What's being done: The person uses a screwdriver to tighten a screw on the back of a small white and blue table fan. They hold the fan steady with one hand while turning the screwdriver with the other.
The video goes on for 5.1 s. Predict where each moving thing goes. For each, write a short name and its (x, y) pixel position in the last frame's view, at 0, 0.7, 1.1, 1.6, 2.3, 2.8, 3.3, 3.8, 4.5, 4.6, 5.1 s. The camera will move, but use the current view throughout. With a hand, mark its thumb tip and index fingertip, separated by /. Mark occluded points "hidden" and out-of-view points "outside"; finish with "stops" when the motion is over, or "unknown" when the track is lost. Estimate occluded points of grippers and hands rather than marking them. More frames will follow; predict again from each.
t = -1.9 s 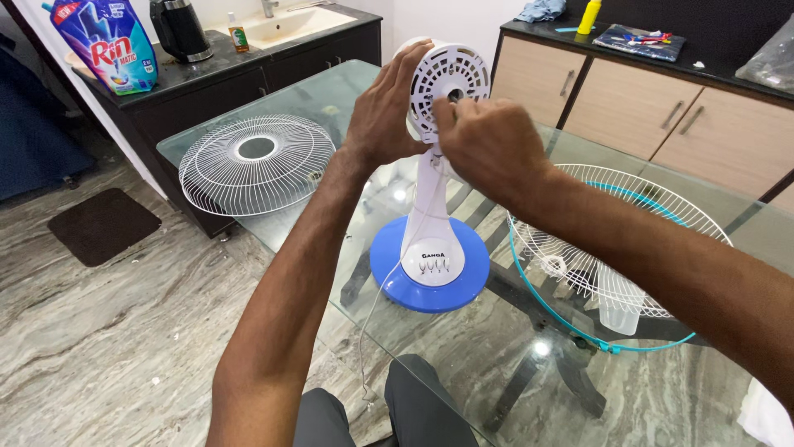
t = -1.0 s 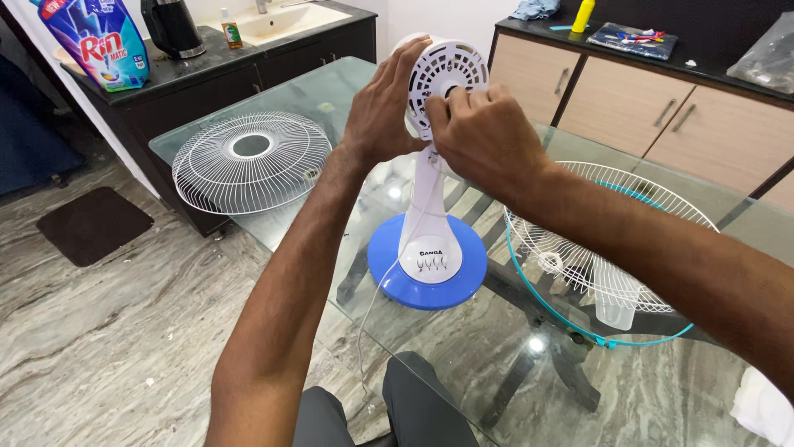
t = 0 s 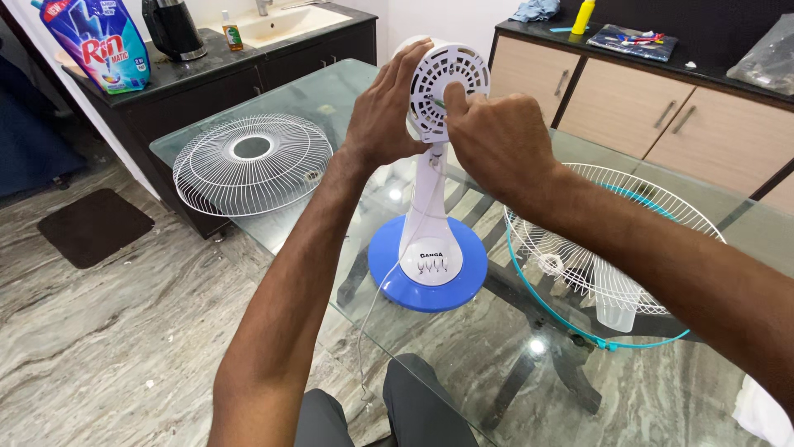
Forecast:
right hand: (449, 125)/(474, 106) (467, 116)/(477, 84) (448, 125)/(461, 103) (451, 113)/(473, 84) (440, 118)/(470, 104) (446, 115)/(473, 92) (447, 117)/(465, 102) (451, 127)/(474, 94) (445, 111)/(476, 109) (444, 100)/(475, 102) (452, 119)/(472, 97)

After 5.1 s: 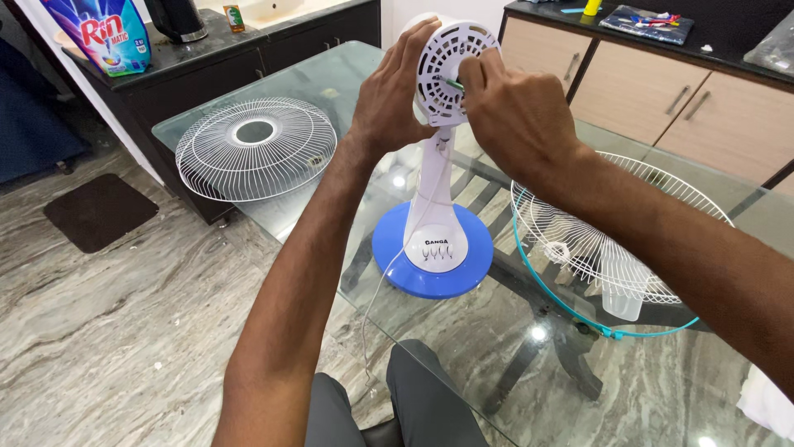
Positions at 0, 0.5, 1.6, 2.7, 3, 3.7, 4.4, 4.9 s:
green-handled screwdriver: (455, 84) hidden hidden (453, 86) (467, 80) (452, 85) (474, 164) (442, 238)
left hand: (445, 124)/(434, 25) (445, 124)/(435, 26) (447, 124)/(433, 21) (446, 122)/(435, 27) (446, 124)/(435, 28) (445, 123)/(434, 25) (390, 167)/(361, 107) (346, 230)/(338, 216)
right hand: (460, 100)/(482, 76) (456, 103)/(474, 84) (443, 89)/(472, 76) (458, 102)/(483, 87) (464, 88)/(487, 63) (457, 105)/(480, 87) (464, 169)/(479, 160) (435, 237)/(447, 238)

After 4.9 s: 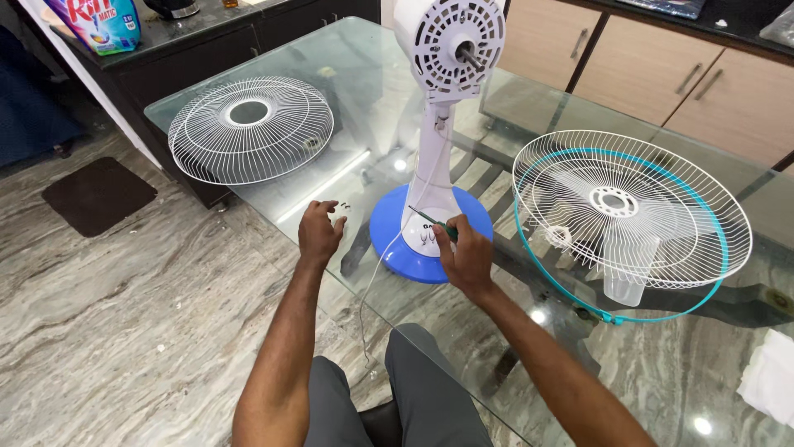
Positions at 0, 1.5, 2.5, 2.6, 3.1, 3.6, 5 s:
green-handled screwdriver: (443, 227) (451, 207) (479, 162) (493, 130) (502, 59) (499, 63) (495, 50)
small dark screw: (345, 206) hidden hidden hidden (460, 61) (461, 60) (459, 54)
left hand: (345, 220)/(337, 205) (410, 188)/(409, 190) (433, 153)/(433, 150) (435, 137)/(418, 115) (465, 70)/outside (450, 67)/outside (466, 69)/outside
right hand: (435, 226)/(448, 228) (429, 206)/(431, 188) (453, 156)/(458, 144) (465, 130)/(469, 120) (467, 55)/(474, 48) stops

